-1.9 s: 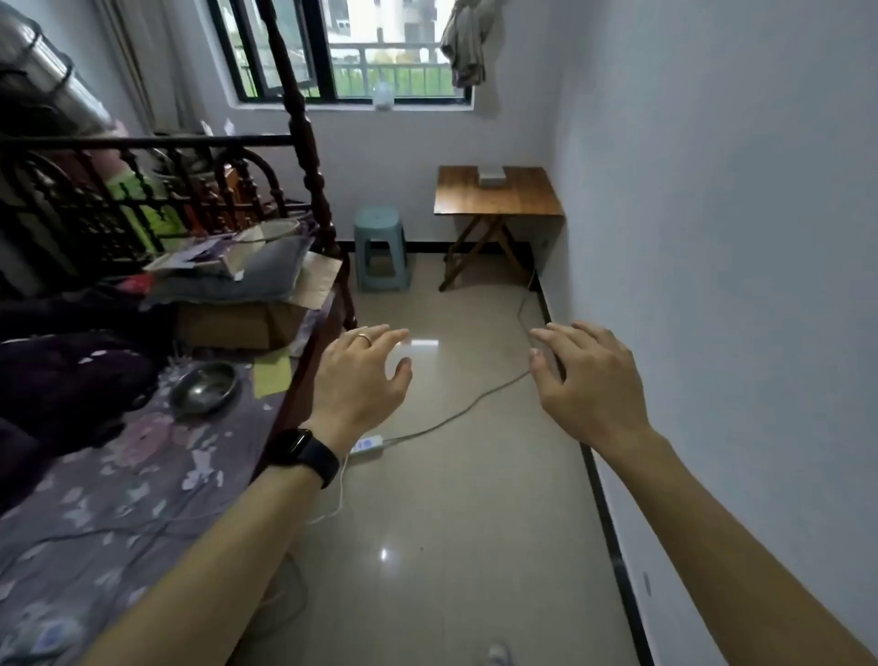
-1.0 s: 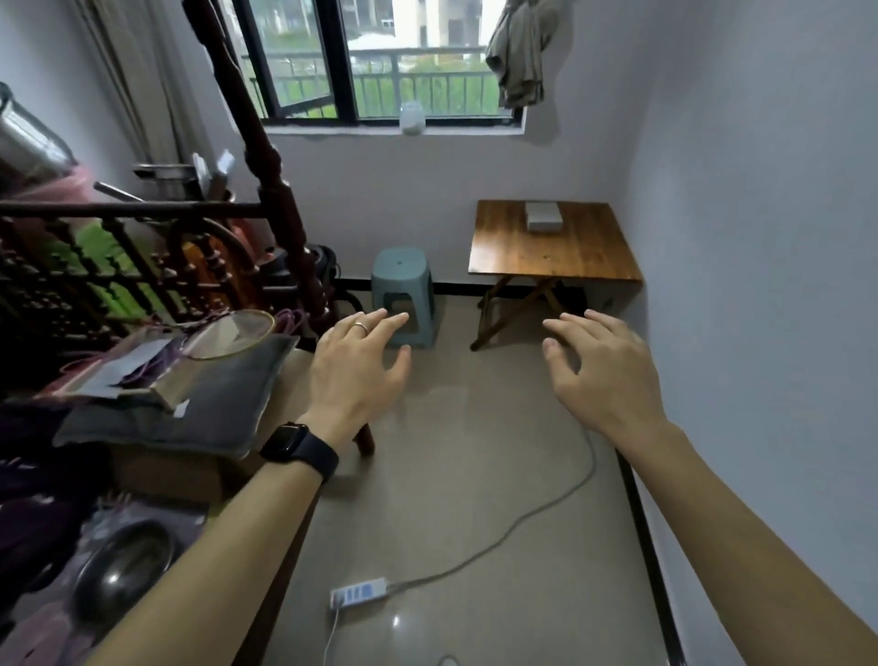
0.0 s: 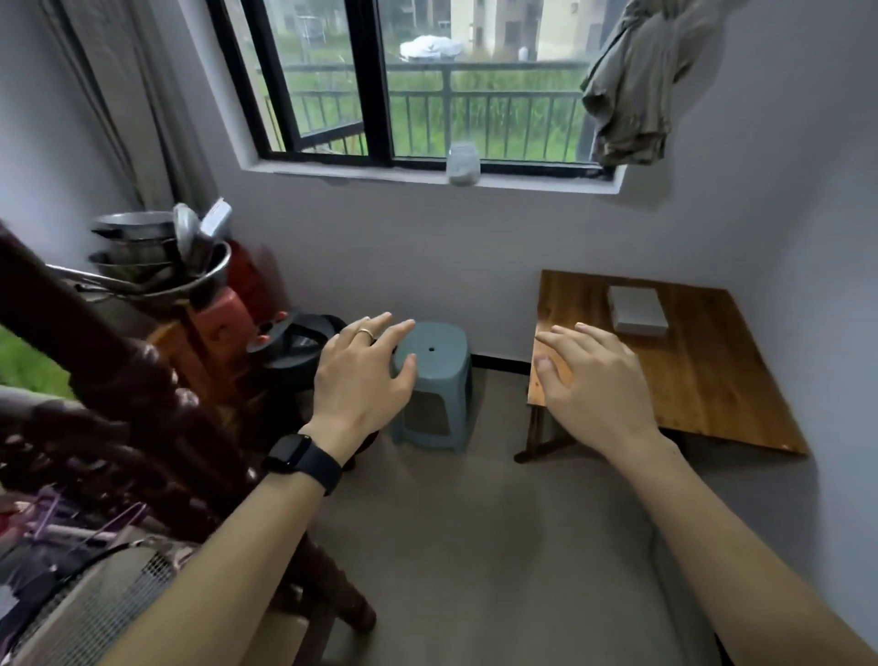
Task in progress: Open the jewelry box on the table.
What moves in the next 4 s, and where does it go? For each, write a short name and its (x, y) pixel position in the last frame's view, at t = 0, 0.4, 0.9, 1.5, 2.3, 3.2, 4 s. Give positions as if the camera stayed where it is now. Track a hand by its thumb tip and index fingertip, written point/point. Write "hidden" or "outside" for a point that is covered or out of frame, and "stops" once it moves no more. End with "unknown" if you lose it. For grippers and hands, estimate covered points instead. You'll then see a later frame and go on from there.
gray jewelry box: (637, 310) (637, 310) (637, 310) (637, 310) (635, 310) (602, 321) (600, 321)
left hand: (410, 356)/(404, 319) (418, 241)/(413, 220) (484, 203)/(486, 190) (573, 218)/(584, 215) (611, 292)/(626, 290) (572, 305)/(588, 297) (569, 305)/(585, 297)
right hand: (543, 357)/(541, 337) (512, 242)/(516, 231) (553, 201)/(558, 198) (621, 225)/(627, 232) (620, 301)/(634, 311) (569, 314)/(594, 314) (568, 309)/(590, 317)

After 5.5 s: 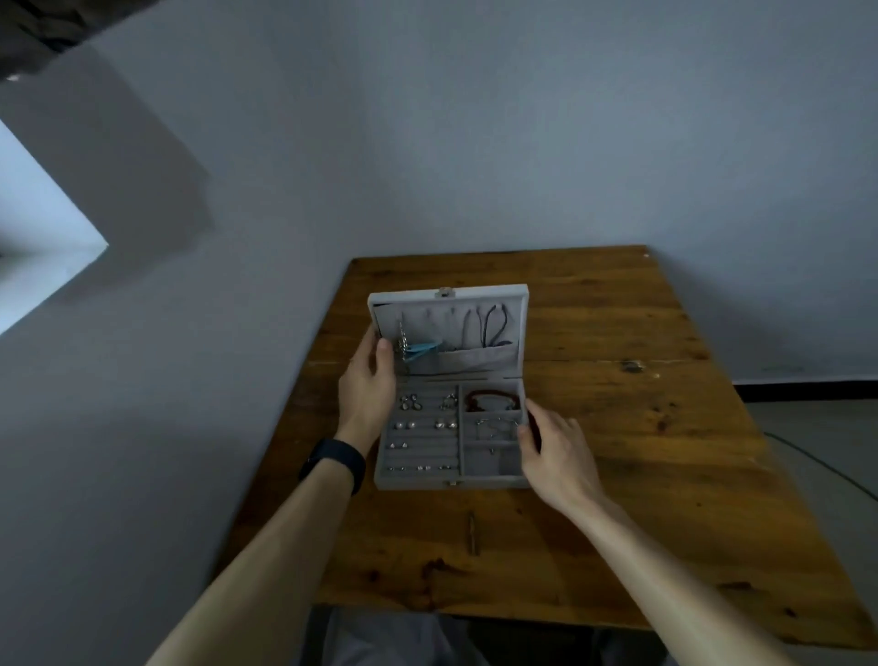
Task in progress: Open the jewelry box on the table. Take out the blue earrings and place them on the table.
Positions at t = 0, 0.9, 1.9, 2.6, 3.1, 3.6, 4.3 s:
gray jewelry box: (450, 389) (440, 364) stops
blue feather earring: (413, 347) (413, 347) (413, 347) hidden hidden (396, 314) (454, 459)
blue feather earring: (417, 350) (417, 350) (417, 350) (405, 325) (396, 308) (403, 310) (461, 459)
left hand: (383, 338)/(376, 319) (378, 319)/(371, 310) (369, 346)/(364, 338) (371, 382)/(371, 359) (371, 383)/(370, 359) (359, 360)/(357, 349) (443, 417)/(451, 413)
right hand: (522, 422)/(530, 392) (505, 407)/(513, 378) (488, 391)/(503, 363) (383, 297)/(399, 301) (393, 280)/(399, 288) (393, 278)/(396, 284) (454, 426)/(452, 429)

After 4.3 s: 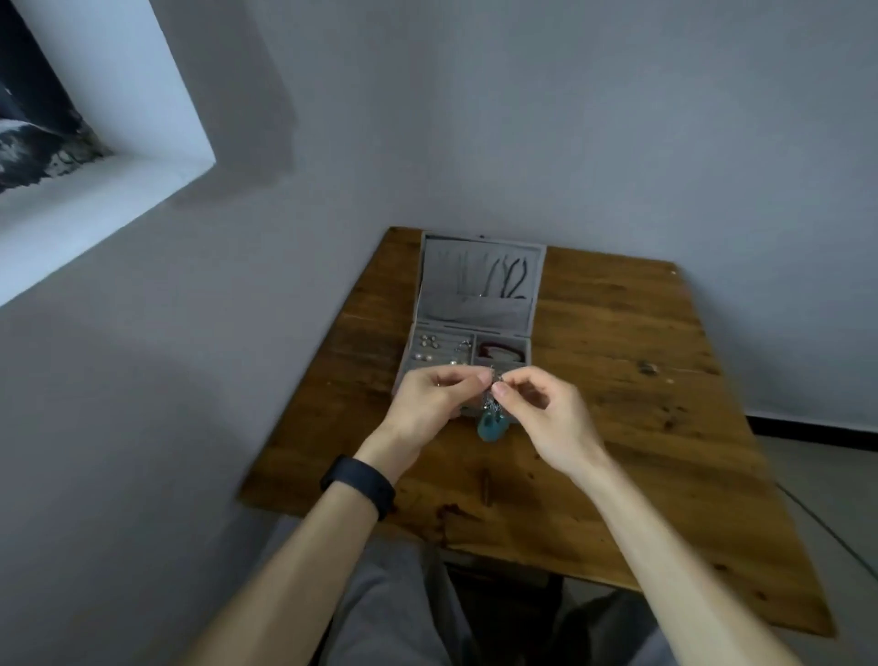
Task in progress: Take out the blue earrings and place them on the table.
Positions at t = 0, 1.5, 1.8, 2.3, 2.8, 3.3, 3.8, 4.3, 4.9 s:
blue feather earring: (488, 416) (459, 479) (457, 479) (453, 472) (459, 459) (386, 465) (336, 492) (339, 452) (332, 447)
blue feather earring: (497, 416) (503, 477) (499, 475) (493, 471) (494, 443) (460, 465) (357, 499) (359, 462) (348, 455)
left hand: (490, 374)/(494, 373) (484, 439)/(491, 444) (476, 433)/(487, 439) (472, 426)/(474, 430) (454, 413)/(461, 417) (386, 416)/(394, 418) (331, 441)/(331, 449) (342, 412)/(342, 414) (327, 434)/(320, 436)
right hand: (496, 385)/(493, 388) (502, 445)/(498, 441) (498, 443)/(492, 435) (491, 438)/(485, 427) (508, 415)/(499, 407) (460, 433)/(451, 424) (336, 468)/(331, 464) (355, 419)/(352, 414) (360, 437)/(369, 419)

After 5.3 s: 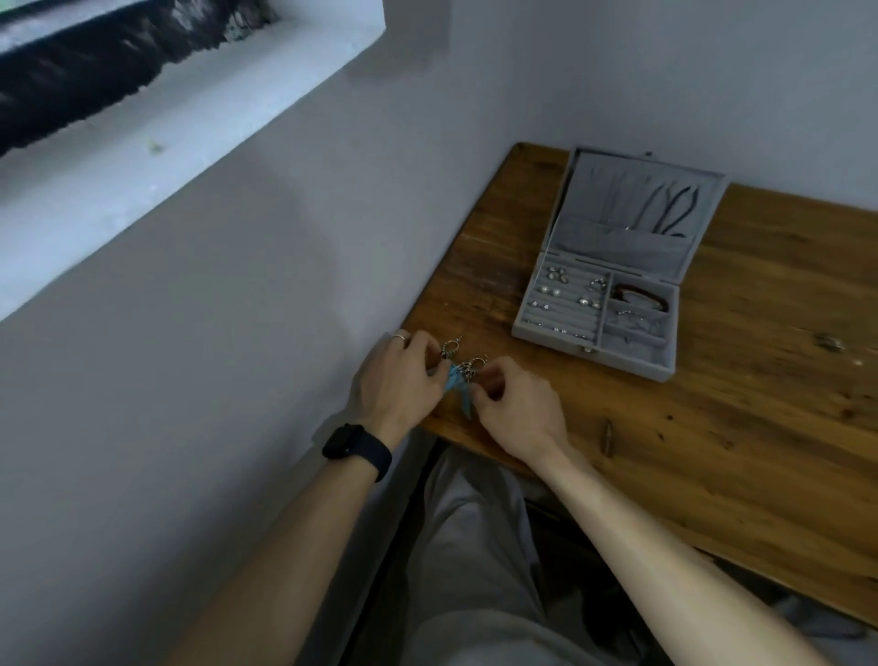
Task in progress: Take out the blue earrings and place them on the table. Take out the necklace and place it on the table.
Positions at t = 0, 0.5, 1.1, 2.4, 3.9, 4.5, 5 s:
blue feather earring: (450, 368) (444, 368) (446, 377) (439, 353) hidden hidden hidden
blue feather earring: (466, 386) (458, 370) (456, 376) stops
left hand: (449, 357)/(436, 348) (443, 349)/(439, 336) (452, 352)/(441, 344) (440, 355)/(444, 322) (584, 288)/(587, 245) (598, 179)/(575, 130) (599, 170)/(587, 136)
right hand: (471, 382)/(479, 370) (467, 356)/(475, 349) (476, 367)/(471, 348) (459, 364)/(467, 335) (685, 320)/(678, 292) (645, 230)/(649, 215) (619, 190)/(621, 198)

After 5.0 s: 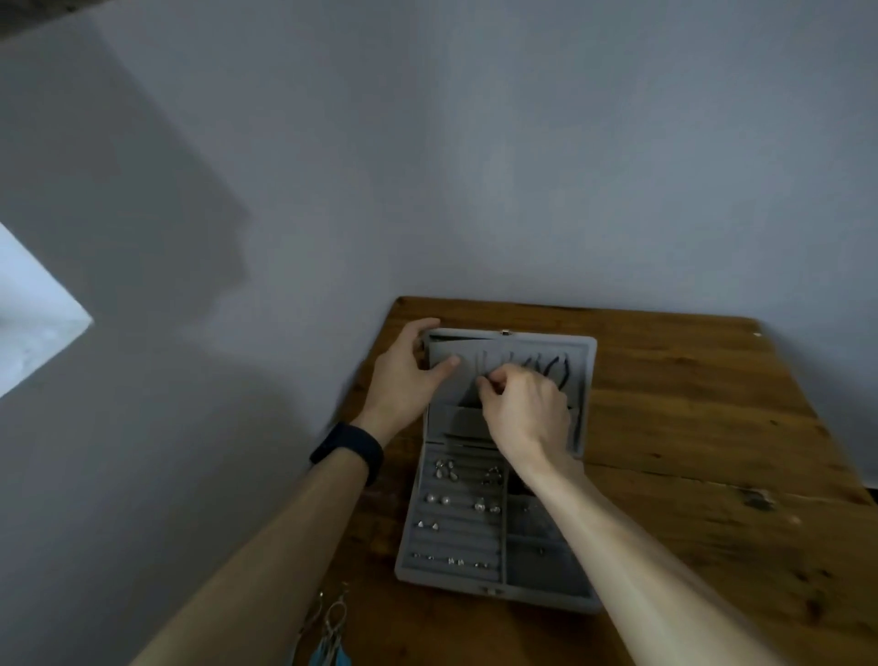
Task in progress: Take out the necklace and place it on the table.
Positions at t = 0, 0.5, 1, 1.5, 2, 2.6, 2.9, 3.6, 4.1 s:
thin chain necklace with small pendant: (481, 371) (484, 361) (495, 378) (557, 400) (641, 501) (692, 594) (705, 639) outside outside
left hand: (458, 357)/(438, 320) (456, 359)/(436, 320) (457, 357)/(431, 316) (516, 357)/(529, 323) (638, 428)/(632, 435) (608, 487)/(624, 535) (677, 581)/(648, 618) (817, 546)/(830, 578) outside
right hand: (485, 374)/(492, 378) (494, 343)/(495, 348) (507, 319)/(503, 329) (574, 316)/(571, 329) (652, 424)/(648, 431) (716, 642)/(695, 658) outside outside outside

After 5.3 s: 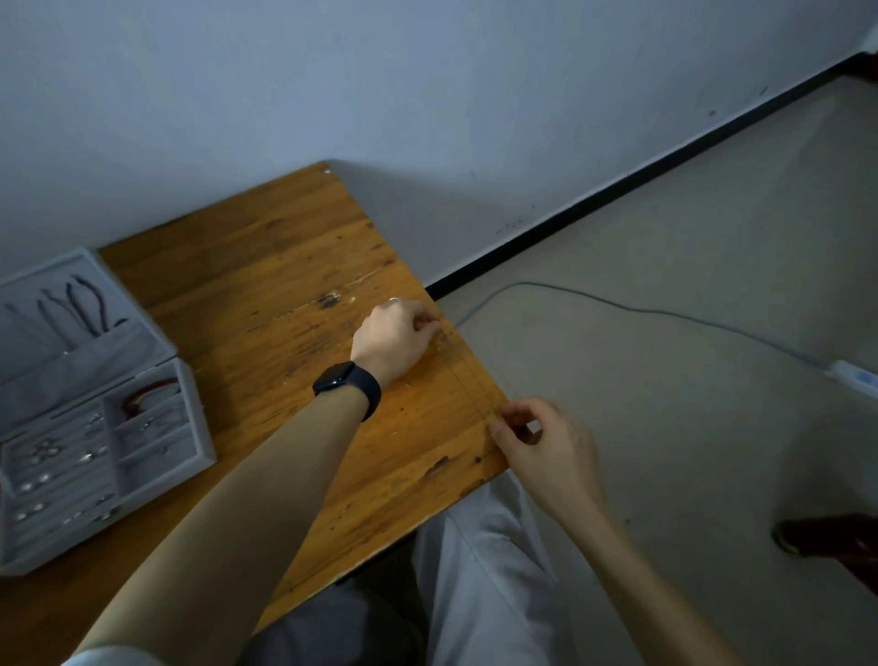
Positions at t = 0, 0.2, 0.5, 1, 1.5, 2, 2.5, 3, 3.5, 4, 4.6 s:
thin chain necklace with bar pendant: hidden hidden hidden hidden outside outside outside outside outside outside (4, 433)
left hand: (434, 318)/(436, 317) (433, 327)/(438, 322) (432, 327)/(439, 324) (404, 357)/(410, 339) (183, 419)/(184, 378) outside outside outside outside outside (15, 316)/(42, 300)
right hand: (494, 422)/(501, 413) (505, 425)/(507, 409) (503, 431)/(503, 415) (503, 425)/(495, 408) (247, 417)/(235, 391) (46, 388)/(42, 355) (4, 324)/(25, 316) outside/(12, 321) outside outside (4, 291)/(22, 316)

